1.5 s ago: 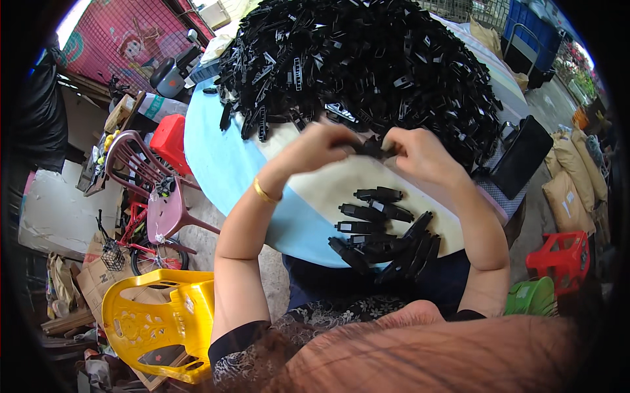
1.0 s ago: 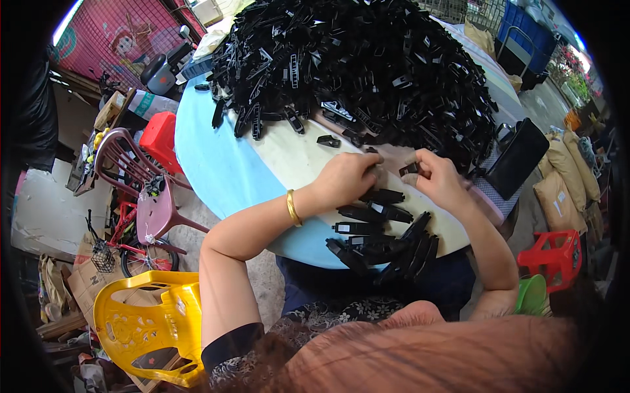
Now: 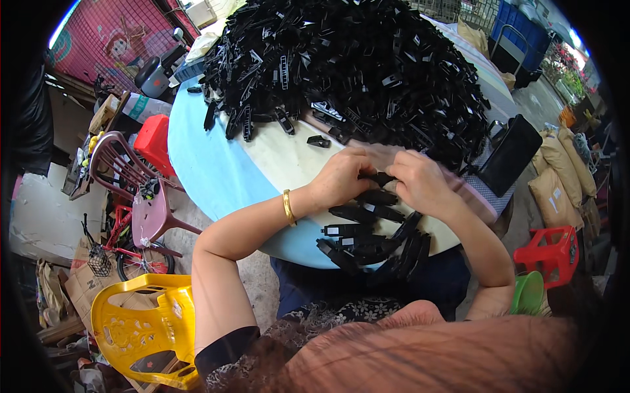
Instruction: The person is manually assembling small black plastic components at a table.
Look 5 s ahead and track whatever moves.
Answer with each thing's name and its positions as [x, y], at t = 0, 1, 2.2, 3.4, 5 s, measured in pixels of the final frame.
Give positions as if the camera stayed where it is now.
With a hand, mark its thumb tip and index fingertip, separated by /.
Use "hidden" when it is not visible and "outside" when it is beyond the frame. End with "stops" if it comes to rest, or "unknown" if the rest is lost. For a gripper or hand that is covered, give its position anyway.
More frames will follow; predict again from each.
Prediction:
black plastic clip with pale window: [381, 179] [413, 236] stops
black plastic clip: hidden [387, 189] [376, 170] [391, 220] [391, 220]
black plastic clip: hidden hidden hidden [386, 153] [387, 176]
left hand: [369, 187]/[368, 177] [370, 195]/[378, 177] [351, 177]/[356, 166] [363, 163]/[375, 146] [366, 182]/[371, 175]
right hand: [399, 182]/[392, 175] [412, 167]/[406, 157] [402, 171]/[391, 163] [405, 157]/[404, 151] [397, 178]/[395, 170]

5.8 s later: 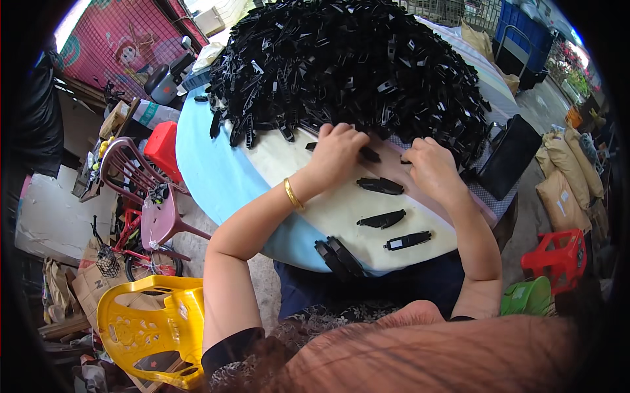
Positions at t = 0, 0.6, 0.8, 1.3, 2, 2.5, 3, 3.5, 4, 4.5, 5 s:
black plastic clip: [368, 153] [371, 168] [375, 174] [373, 172] [368, 207] stops
black plastic clip: hidden hidden hidden hidden hidden [335, 154] [336, 165] [356, 170] [363, 182] [359, 201] [359, 201]
black plastic clip: hidden hidden hidden hidden hidden hidden hidden hidden hidden [315, 143] [346, 148]
left hand: [351, 154]/[359, 143] [364, 175]/[368, 165] [364, 183]/[368, 171] [360, 179]/[363, 171] [307, 132]/[312, 122] [336, 155]/[341, 148] [354, 171]/[355, 152] [351, 175]/[353, 166] [353, 186]/[354, 167] [314, 149]/[302, 141] [349, 155]/[344, 135]
right hand: [415, 164]/[409, 159] [406, 153]/[392, 145] [393, 165]/[382, 158] [401, 172]/[395, 166] [333, 172]/[318, 156] [389, 158]/[374, 145] [387, 178]/[381, 163] [390, 174]/[382, 164] [383, 189]/[381, 177] [394, 152]/[389, 140] [391, 152]/[382, 131]

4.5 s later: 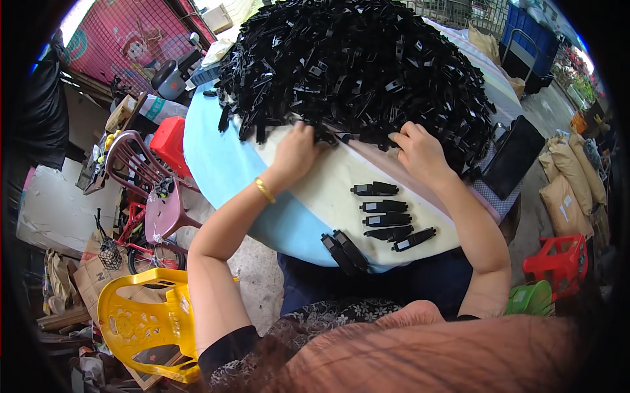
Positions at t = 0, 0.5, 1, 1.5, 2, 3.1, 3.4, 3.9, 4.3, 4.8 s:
black plastic clip: [325, 138] [355, 142] [370, 169] [373, 168] [372, 183] [372, 183] [372, 183] [372, 183] [372, 183] hidden
black plastic clip: hidden hidden hidden hidden [323, 127] [359, 160] [377, 167] [377, 177] [375, 206] [375, 206]
left hand: [322, 146]/[310, 137] [356, 152]/[351, 132] [364, 165]/[370, 161] [360, 179]/[360, 170] [315, 133]/[320, 126] [350, 157]/[359, 147] [361, 174]/[364, 162] [360, 167]/[361, 158] [329, 130]/[335, 117] [354, 161]/[360, 147]
right hand: [400, 151]/[395, 139] [397, 150]/[389, 129] [406, 167]/[402, 158] [400, 176]/[393, 168] [407, 149]/[404, 140] [402, 180]/[397, 169] [403, 172]/[396, 161] [390, 175]/[385, 167] [395, 156]/[386, 139] [385, 187]/[373, 179]

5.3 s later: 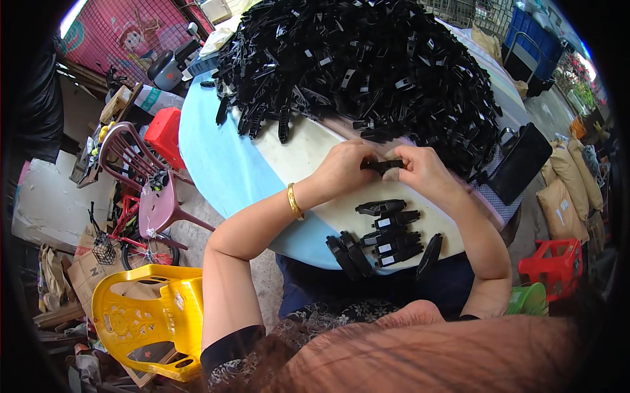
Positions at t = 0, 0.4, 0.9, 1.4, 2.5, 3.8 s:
black plastic clip: [382, 165] [387, 168] [389, 170] [389, 181] [390, 191] [390, 191]
black plastic clip: hidden hidden hidden hidden [378, 161] [390, 203]
small black plastic insert: hidden hidden hidden hidden [401, 177] [414, 180]
left hand: [370, 175]/[374, 162] [366, 174]/[367, 165] [368, 175]/[368, 167] [377, 188]/[377, 175] [361, 165]/[367, 155] [365, 200]/[371, 191]
right hand: [393, 168]/[389, 164] [417, 167]/[409, 161] [410, 172]/[405, 164] [401, 186]/[398, 177] [419, 156]/[407, 134] [425, 187]/[412, 183]

